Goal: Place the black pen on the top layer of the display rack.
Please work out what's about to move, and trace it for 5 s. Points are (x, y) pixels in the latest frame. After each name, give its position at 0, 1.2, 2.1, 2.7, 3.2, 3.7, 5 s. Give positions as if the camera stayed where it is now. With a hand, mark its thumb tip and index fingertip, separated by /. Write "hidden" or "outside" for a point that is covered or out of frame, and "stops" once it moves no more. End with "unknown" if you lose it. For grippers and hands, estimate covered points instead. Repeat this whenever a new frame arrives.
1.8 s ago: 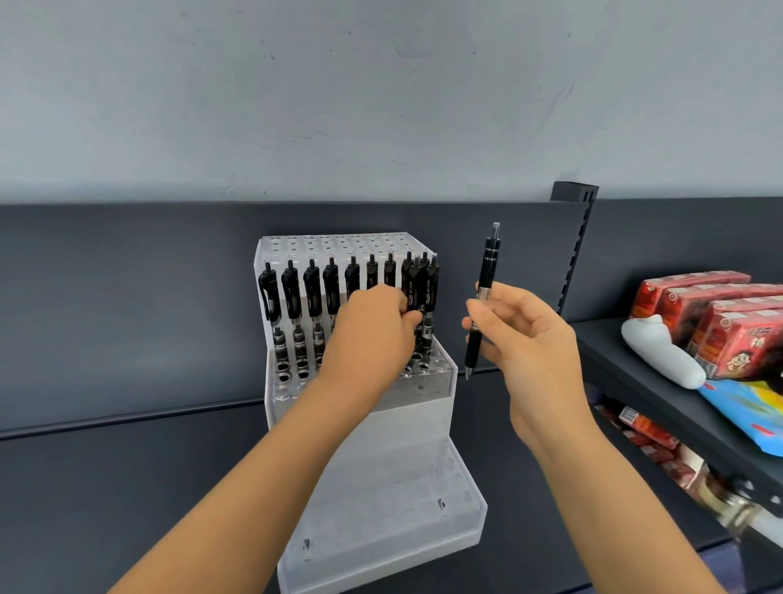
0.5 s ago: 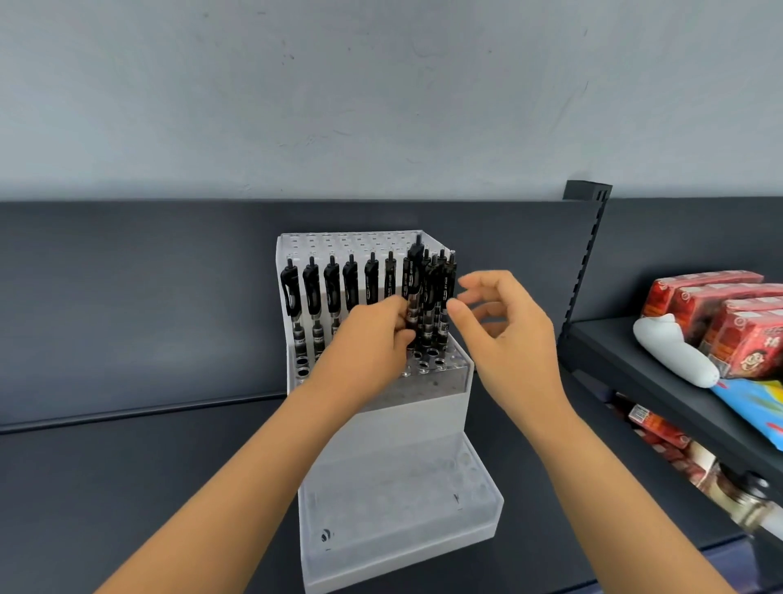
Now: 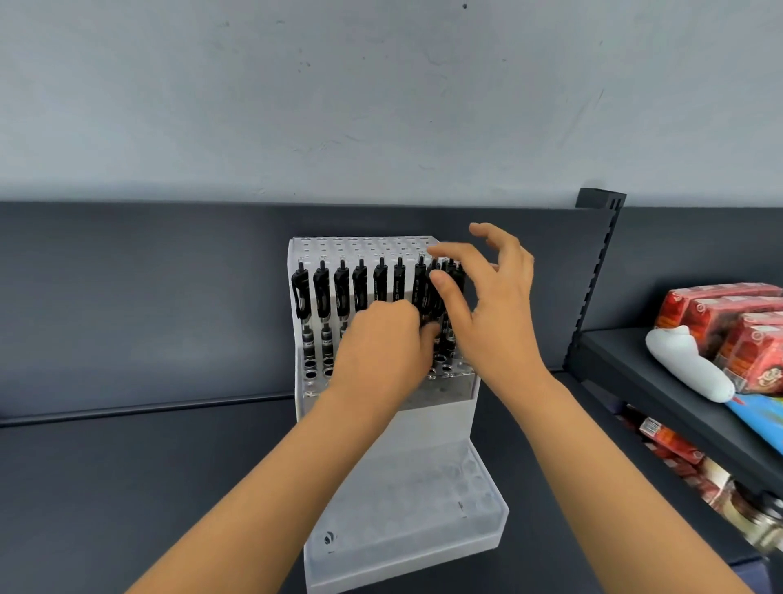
black click pen: hidden hidden hidden hidden outside (286, 307) (403, 311)
black click pen: hidden hidden hidden outside outside (468, 528) (474, 304)
black click pen: hidden hidden hidden outside outside (525, 441) (506, 301)
left hand: (438, 316)/(410, 343) (88, 514)/(45, 471) outside outside outside (300, 305)/(302, 287) (407, 317)/(379, 333)
right hand: (439, 269)/(431, 246) (147, 487)/(152, 429) outside outside outside (505, 409)/(455, 449) (468, 291)/(462, 279)

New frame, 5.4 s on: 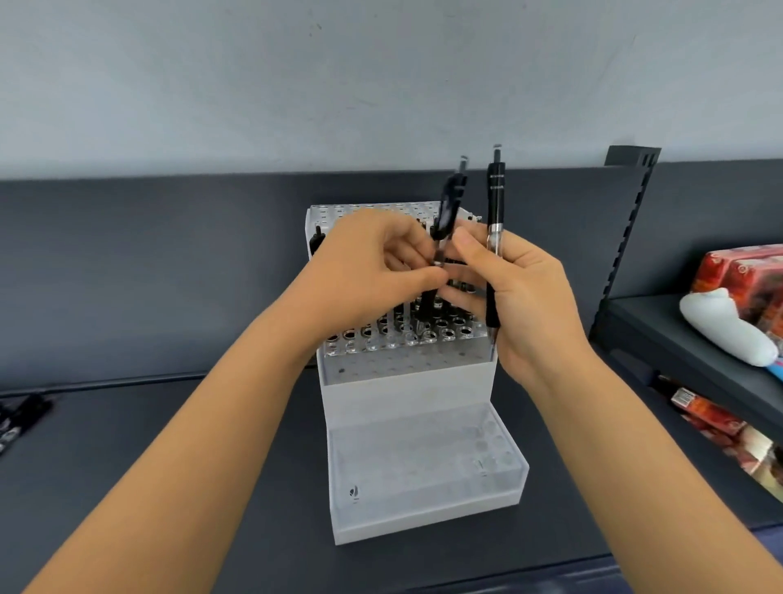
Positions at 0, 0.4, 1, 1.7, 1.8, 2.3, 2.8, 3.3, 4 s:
black click pen: (443, 242) (387, 253) (399, 271) (400, 273) (399, 275) (399, 275) (399, 275) (399, 275) hidden
black click pen: (494, 241) (496, 262) (507, 248) (473, 274) (467, 277) (368, 247) (378, 275) (382, 276) hidden
left hand: (449, 274)/(437, 260) (400, 265)/(387, 267) (412, 289)/(399, 287) (413, 307)/(392, 305) (418, 297)/(399, 290) (391, 264)/(375, 258) (398, 295)/(375, 302) (399, 314)/(371, 319) outside
right hand: (457, 232)/(446, 227) (508, 232)/(459, 259) (501, 246)/(504, 244) (460, 276)/(473, 265) (454, 277)/(468, 266) (434, 261)/(427, 252) (441, 297)/(439, 288) (420, 324)/(416, 310) outside

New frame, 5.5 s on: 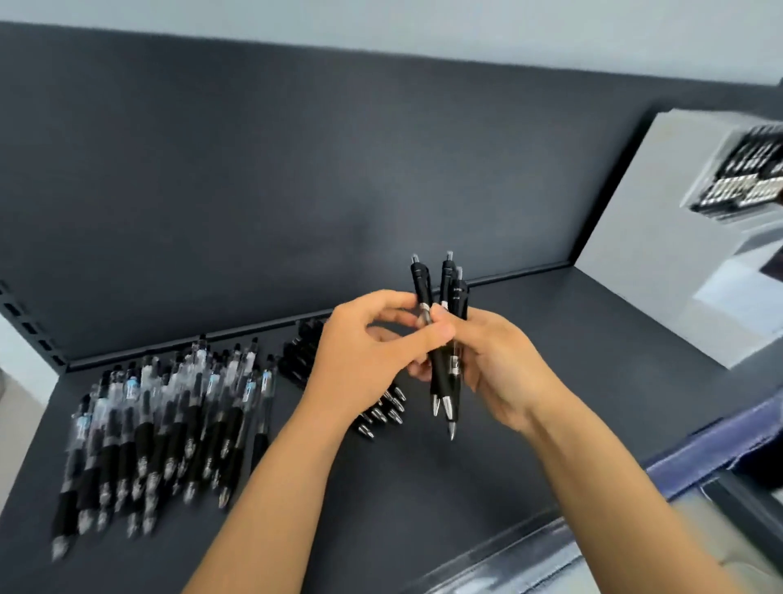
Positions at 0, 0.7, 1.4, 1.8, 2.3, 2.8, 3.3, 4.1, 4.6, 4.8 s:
black click pen: (432, 336) outside (756, 175) hidden hidden hidden hidden hidden hidden hidden
black click pen: (444, 325) outside outside outside (778, 155) (739, 176) outside stops
black click pen: (456, 353) outside outside outside outside outside outside (727, 178) (723, 177) (730, 177)
left hand: (452, 331)/(428, 307) outside (764, 175)/(741, 191) outside outside (766, 171)/(742, 178) outside (741, 199)/(723, 194) (737, 192)/(710, 210) (728, 194)/(721, 220)
right hand: (430, 305)/(409, 330) outside outside outside outside outside outside outside outside (772, 224)/(767, 203)

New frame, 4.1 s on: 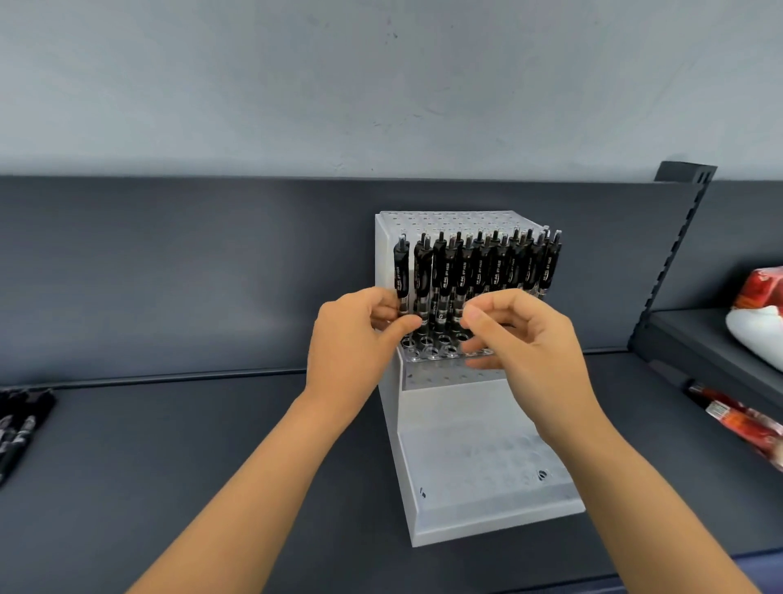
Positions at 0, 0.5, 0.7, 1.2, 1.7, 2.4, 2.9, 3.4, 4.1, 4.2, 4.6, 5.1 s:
black click pen: hidden hidden hidden hidden hidden hidden hidden hidden (52, 408) outside outside (454, 359)
black click pen: hidden hidden hidden hidden hidden hidden hidden hidden (59, 421) outside outside (516, 420)
black click pen: hidden hidden hidden hidden hidden hidden hidden hidden (66, 413) (8, 398) outside (533, 416)
left hand: (423, 315)/(407, 306) (424, 306)/(395, 324) (416, 307)/(387, 338) (415, 303)/(390, 318) (411, 291)/(396, 309) (425, 326)/(393, 323) (125, 463)/(98, 404) outside outside outside outside (456, 335)/(457, 322)
right hand: (467, 310)/(463, 312) (452, 335)/(451, 324) (438, 350)/(444, 322) (423, 368)/(438, 339) (442, 362)/(456, 324) (418, 371)/(443, 336) (156, 448)/(186, 404) outside/(19, 427) (46, 394)/(51, 412) outside outside (487, 350)/(482, 399)

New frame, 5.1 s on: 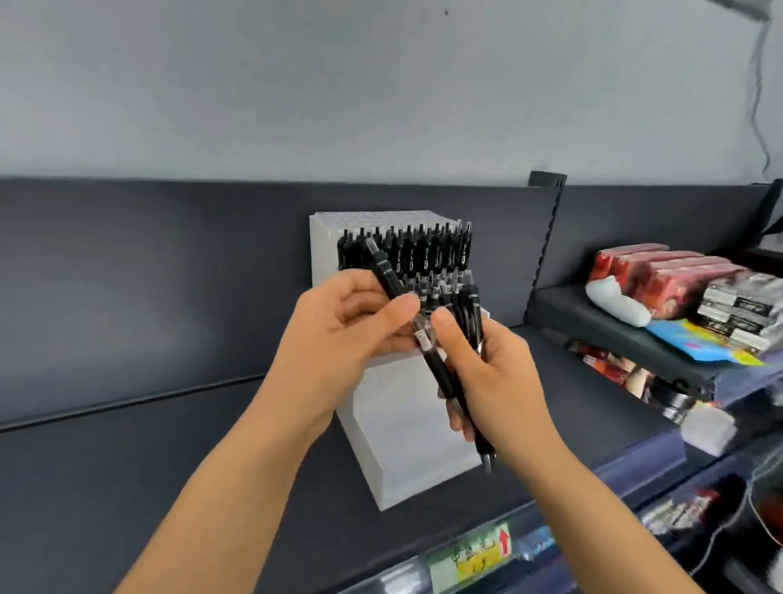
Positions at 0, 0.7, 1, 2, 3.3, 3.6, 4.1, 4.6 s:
black click pen: (412, 321) (471, 264) (477, 268) stops
black click pen: (465, 361) (556, 287) (542, 283) (456, 245) hidden hidden hidden hidden
black click pen: (477, 355) (572, 286) (554, 284) (551, 290) (454, 245) (453, 248) (446, 272) (446, 272)
left hand: (412, 301)/(410, 293) (485, 256)/(462, 262) (487, 266)/(458, 279) (459, 241)/(454, 248) (471, 268)/(465, 254) (471, 264)/(456, 257) (466, 285)/(445, 282) (465, 282)/(443, 287)
right hand: (438, 310)/(436, 352) (559, 253)/(538, 254) (537, 266)/(518, 265) (549, 247)/(509, 263) (506, 269)/(497, 259) (494, 296)/(488, 287) (486, 309)/(480, 299) (489, 317)/(480, 301)

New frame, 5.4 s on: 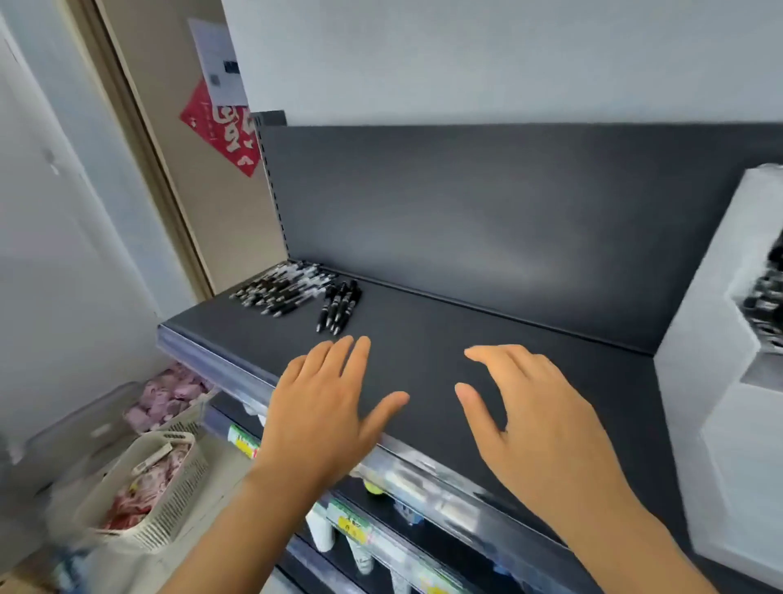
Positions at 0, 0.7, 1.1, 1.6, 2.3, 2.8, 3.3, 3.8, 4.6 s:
black click pen: hidden hidden hidden hidden hidden hidden (330, 291) (304, 292) hidden
black click pen: hidden hidden hidden hidden hidden hidden hidden (438, 301) outside
bunch of black pens: hidden hidden hidden (352, 320) (376, 315) (365, 302) (362, 281) (428, 405) outside
left hand: (404, 391)/(363, 344) (279, 300)/(277, 282) (328, 271)/(332, 253) (333, 258)/(345, 243) (336, 261)/(344, 244) (331, 255)/(341, 240) (326, 260)/(339, 256) (434, 305)/(442, 311) outside
right hand: (460, 390)/(465, 362) (323, 293)/(346, 298) (351, 287)/(360, 296) (353, 295)/(355, 311) (380, 306)/(384, 310) (355, 299)/(357, 303) (363, 269)/(357, 277) (451, 322)/(439, 364) outside

